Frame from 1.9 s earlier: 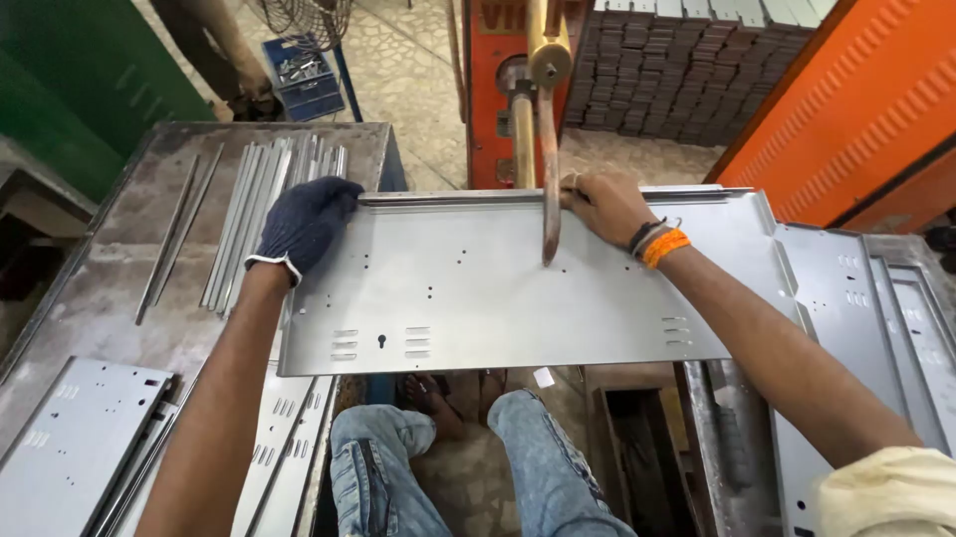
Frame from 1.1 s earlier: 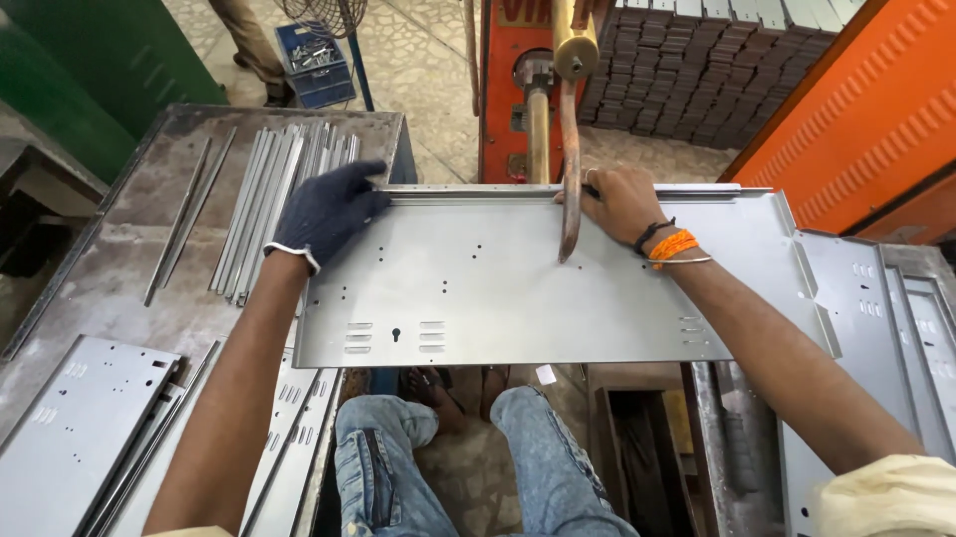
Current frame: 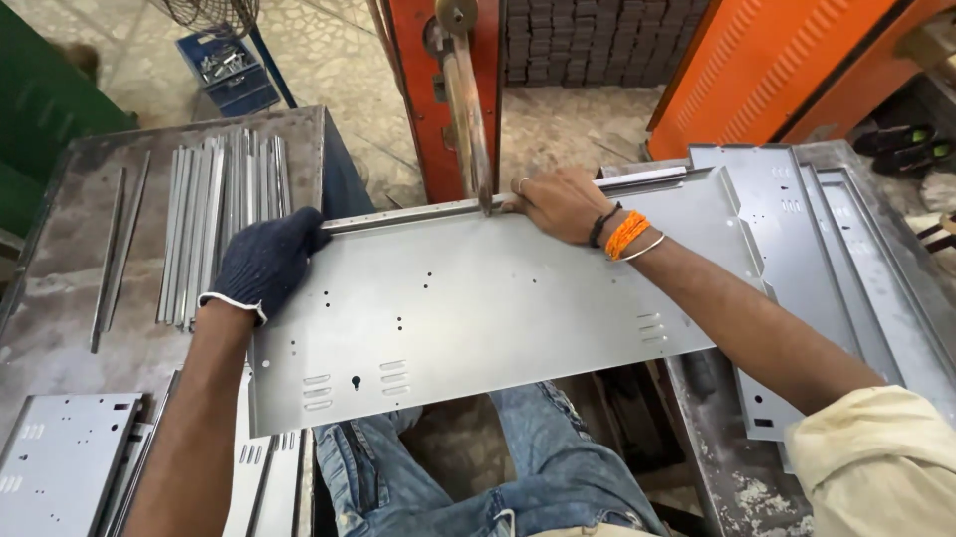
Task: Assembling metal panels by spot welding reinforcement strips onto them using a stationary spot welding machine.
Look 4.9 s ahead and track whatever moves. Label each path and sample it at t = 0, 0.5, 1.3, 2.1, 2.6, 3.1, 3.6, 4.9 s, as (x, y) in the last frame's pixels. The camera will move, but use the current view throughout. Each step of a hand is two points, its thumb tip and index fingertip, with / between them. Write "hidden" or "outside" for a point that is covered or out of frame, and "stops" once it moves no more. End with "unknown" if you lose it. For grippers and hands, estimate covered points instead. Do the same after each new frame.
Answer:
grey vented metal panel: (505, 301) (510, 312) (609, 298) (682, 287) (581, 290) (490, 312) (428, 309) (390, 340)
long metal spacer bar: (500, 201) (502, 211) (585, 208) (660, 191) (575, 196) (497, 206) (431, 209) (390, 231)
thin metal reinforcement strip: (500, 210) (502, 220) (586, 215) (660, 198) (575, 205) (497, 213) (431, 216) (390, 240)
left hand: (314, 240)/(313, 232) (317, 252)/(318, 243) (411, 232)/(407, 229) (455, 175)/(458, 145) (393, 214)/(385, 218) (318, 260)/(301, 260) (290, 235)/(257, 215) (449, 228)/(430, 232)
right hand: (508, 205)/(539, 205) (510, 217)/(542, 216) (589, 211)/(604, 205) (655, 195)/(695, 199) (567, 207)/(595, 198) (582, 191)/(596, 182) (537, 200)/(564, 202) (543, 205)/(543, 197)

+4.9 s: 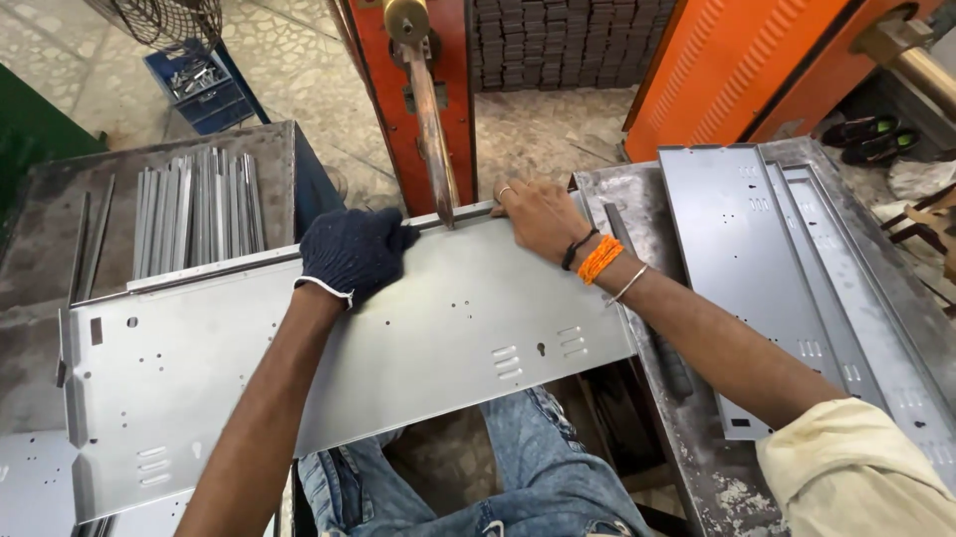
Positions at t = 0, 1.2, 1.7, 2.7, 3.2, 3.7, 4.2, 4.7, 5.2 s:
grey vented metal panel: (356, 351) (267, 388) (313, 390) (439, 492) (457, 490) (423, 486) (368, 509) outside outside
long metal spacer bar: (351, 240) (268, 274) (290, 288) (403, 407) (441, 396) (603, 372) (490, 394) (371, 417) (354, 422)
thin metal reinforcement strip: (351, 249) (268, 283) (290, 296) (402, 415) (410, 411) (379, 418) (340, 442) hidden hidden
left hand: (411, 235)/(392, 239) (326, 272)/(309, 272) (335, 281)/(320, 283) (451, 397)/(432, 393) (449, 413)/(437, 395) (425, 422)/(408, 405) (374, 425)/(375, 421) outside (236, 434)/(260, 419)
right hand: (505, 208)/(505, 199) (502, 219)/(476, 205) (493, 196)/(480, 178) (542, 385)/(533, 346) (463, 410)/(470, 378) (702, 366)/(703, 361) (550, 422)/(564, 407) (443, 432)/(456, 418) (420, 437)/(435, 424)

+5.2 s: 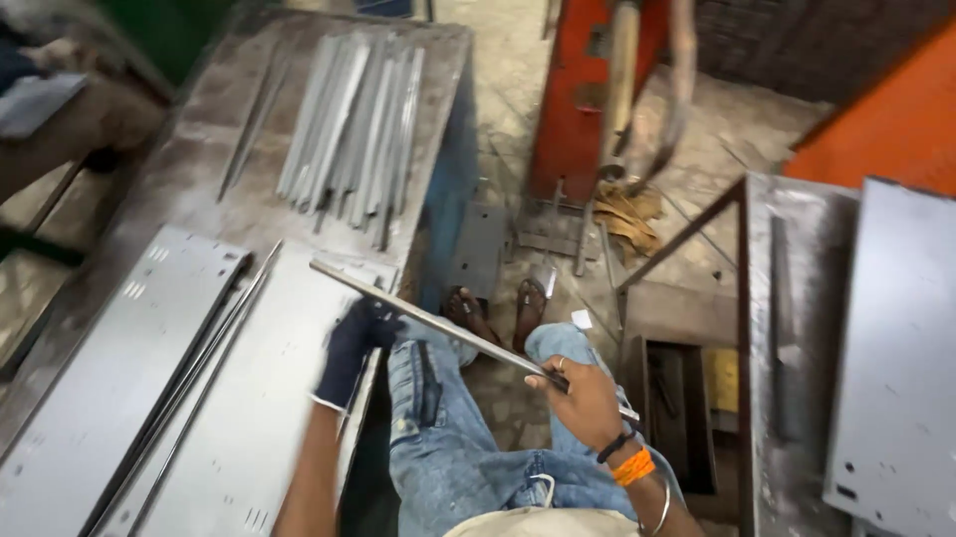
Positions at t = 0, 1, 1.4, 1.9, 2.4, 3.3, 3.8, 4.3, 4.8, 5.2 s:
grey vented metal panel: (246, 410) hidden hidden (325, 320) stops
grey vented metal panel: (904, 351) (905, 330) (852, 339) (761, 265) (637, 235) (635, 222) (621, 208) (633, 227) stops
long metal spacer bar: (471, 340) (848, 421) (896, 378) (942, 265) (808, 197) (671, 135) (701, 129) (722, 147) stops
left hand: (360, 305)/(379, 301) (796, 415)/(794, 420) (841, 395)/(838, 379) (723, 331)/(723, 304) (582, 314)/(575, 287) (508, 156)/(506, 111) (380, 75)/(380, 77) (394, 241)/(375, 238) (372, 229)/(369, 237) (395, 245)/(380, 241)
right hand: (529, 381)/(543, 375) (828, 397)/(843, 393) (871, 355)/(855, 372) (869, 322)/(849, 329) (772, 260)/(761, 263) (684, 137)/(726, 92) (729, 142)/(731, 147) (733, 162)/(748, 160) (739, 164)/(750, 158) (741, 163)/(753, 158)

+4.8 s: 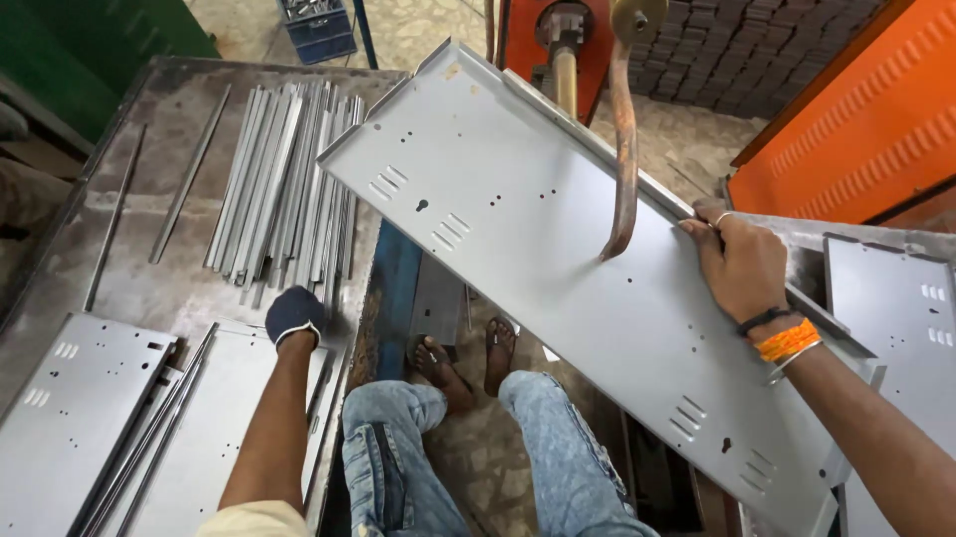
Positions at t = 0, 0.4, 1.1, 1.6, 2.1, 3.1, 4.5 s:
long metal spacer bar: (669, 201) (671, 203) (676, 201) (673, 200) (670, 198) (670, 195) (604, 174)
left hand: (307, 297)/(305, 305) (336, 312)/(318, 308) (317, 291)/(299, 296) (308, 287)/(300, 289) (322, 302)/(317, 304) (307, 304)/(302, 308) (63, 328)/(76, 323)
right hand: (687, 222)/(697, 213) (689, 222)/(700, 213) (693, 221)/(703, 213) (690, 220)/(700, 211) (689, 221)/(699, 212) (690, 217)/(697, 209) (645, 178)/(645, 167)

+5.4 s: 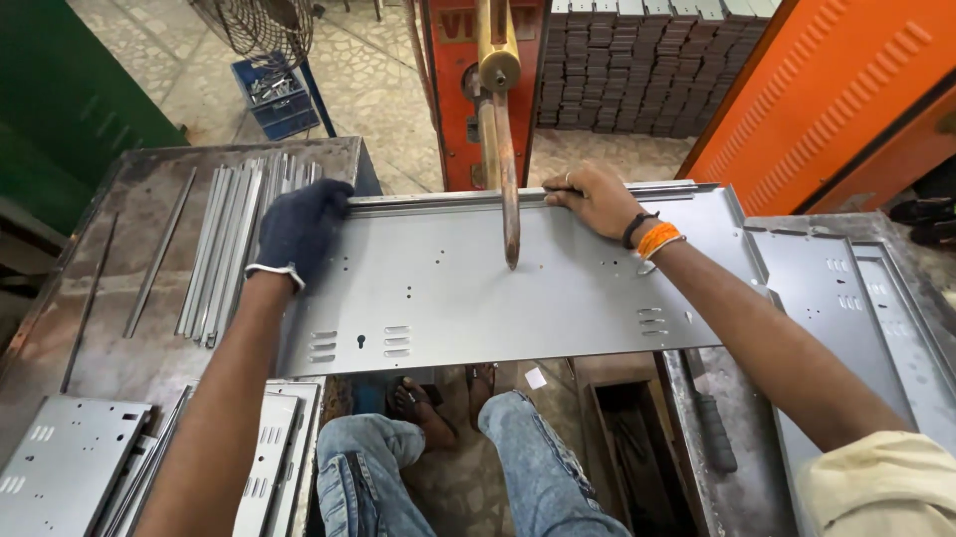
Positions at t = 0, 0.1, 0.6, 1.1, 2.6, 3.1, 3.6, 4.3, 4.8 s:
grey vented metal panel: (515, 279) (516, 282) (520, 280) (517, 281) (525, 341) (528, 358) (623, 348) (678, 347) (716, 347)
long metal spacer bar: (515, 194) (514, 195) (517, 195) (513, 196) (539, 239) (540, 254) (627, 248) (666, 243) (704, 251)
thin metal reinforcement strip: (515, 206) (515, 207) (517, 205) (513, 205) (538, 247) (540, 261) (626, 257) (665, 251) (703, 258)
left hand: (336, 207)/(345, 193) (322, 201)/(338, 187) (326, 208)/(339, 195) (342, 211)/(342, 195) (351, 261)/(356, 240) (347, 273)/(358, 257) (443, 258)/(447, 245) (474, 238)/(483, 212) (493, 221)/(501, 196)
right hand: (549, 198)/(546, 183) (552, 196)/(544, 183) (550, 198)/(545, 187) (547, 197)/(541, 185) (567, 245)/(592, 246) (569, 256)/(591, 257) (645, 256)/(679, 258) (677, 249)/(707, 249) (715, 258)/(743, 254)

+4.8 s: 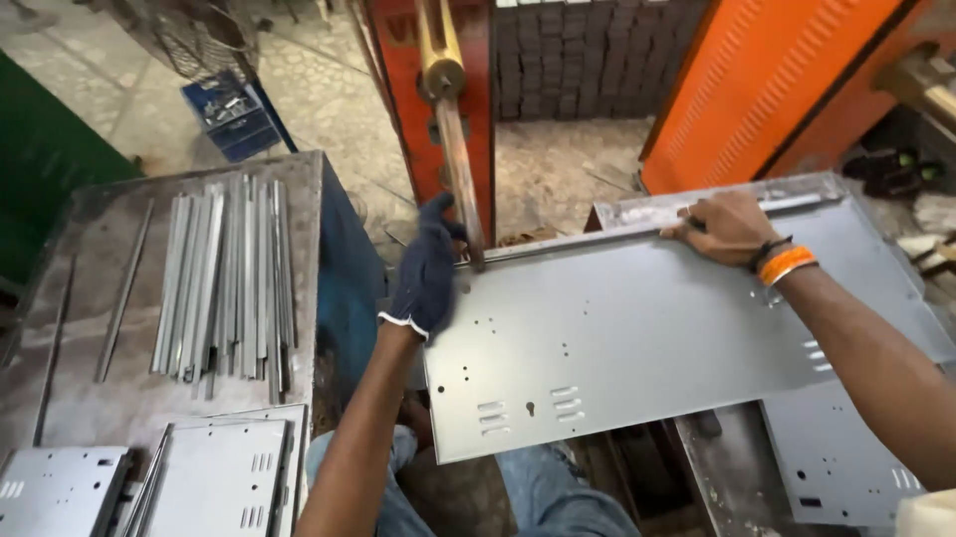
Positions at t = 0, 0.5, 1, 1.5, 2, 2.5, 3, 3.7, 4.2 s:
grey vented metal panel: (672, 321) (539, 333) (432, 353) (383, 379) (377, 378) (288, 405) (288, 408) (325, 428) (412, 497)
long metal spacer bar: (650, 228) (536, 231) (436, 256) (382, 275) (368, 272) (282, 300) (279, 305) (315, 333) (401, 422)
thin metal reinforcement strip: (650, 236) (536, 240) (435, 263) (381, 284) (368, 280) (282, 309) (278, 314) (314, 340) (401, 430)
left hand: (438, 223)/(448, 197) (377, 266)/(365, 253) (268, 301)/(246, 285) (431, 268)/(418, 265) (430, 268)/(409, 271) (355, 292)/(335, 294) (351, 294)/(328, 297) (389, 324)/(363, 329) (463, 408)/(439, 410)
right hand: (666, 234)/(693, 226) (549, 235)/(577, 235) (550, 239)/(566, 240) (510, 246)/(531, 248) (509, 247)/(526, 249) (512, 252)/(480, 240) (518, 259)/(487, 247) (520, 305)/(495, 272) (545, 413)/(545, 366)

